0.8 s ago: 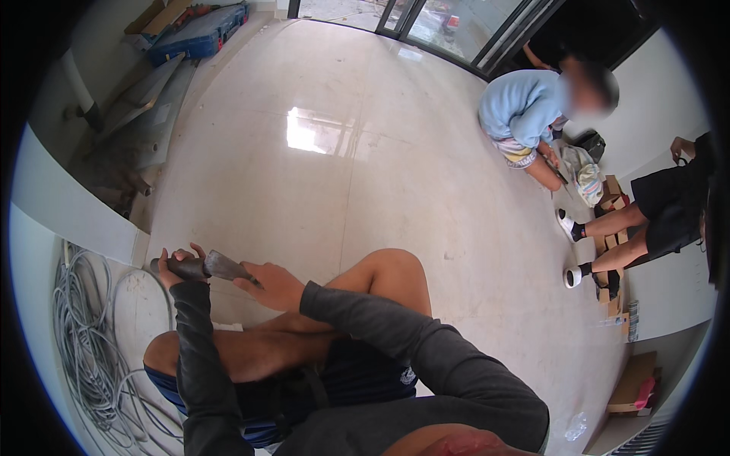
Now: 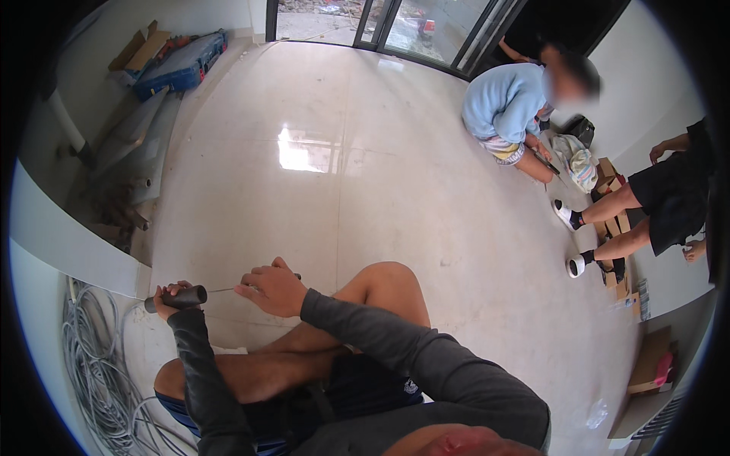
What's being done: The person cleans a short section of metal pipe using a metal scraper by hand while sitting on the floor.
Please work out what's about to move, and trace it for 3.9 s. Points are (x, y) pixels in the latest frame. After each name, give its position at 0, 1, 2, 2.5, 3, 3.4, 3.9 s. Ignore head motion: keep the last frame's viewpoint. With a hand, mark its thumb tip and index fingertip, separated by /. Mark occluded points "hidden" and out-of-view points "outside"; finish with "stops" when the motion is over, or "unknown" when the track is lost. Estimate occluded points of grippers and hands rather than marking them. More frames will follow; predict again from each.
short dark metal pipe: (177, 300) (189, 273) (176, 288) (185, 289) (196, 270) (196, 273) (185, 282)
metal scraper with green handle: (245, 286) (255, 284) (235, 298) (244, 298) (276, 255) (261, 280) (252, 289)
left hand: (160, 285)/(165, 291) (166, 266)/(174, 264) (162, 271)/(167, 281) (170, 272)/(175, 281) (175, 253)/(183, 260) (173, 260)/(183, 266) (162, 271)/(173, 276)
right hand: (242, 291)/(252, 291) (252, 291)/(254, 283) (237, 306)/(244, 298) (243, 293)/(251, 316) (277, 242)/(276, 269) (266, 269)/(270, 297) (248, 286)/(256, 307)

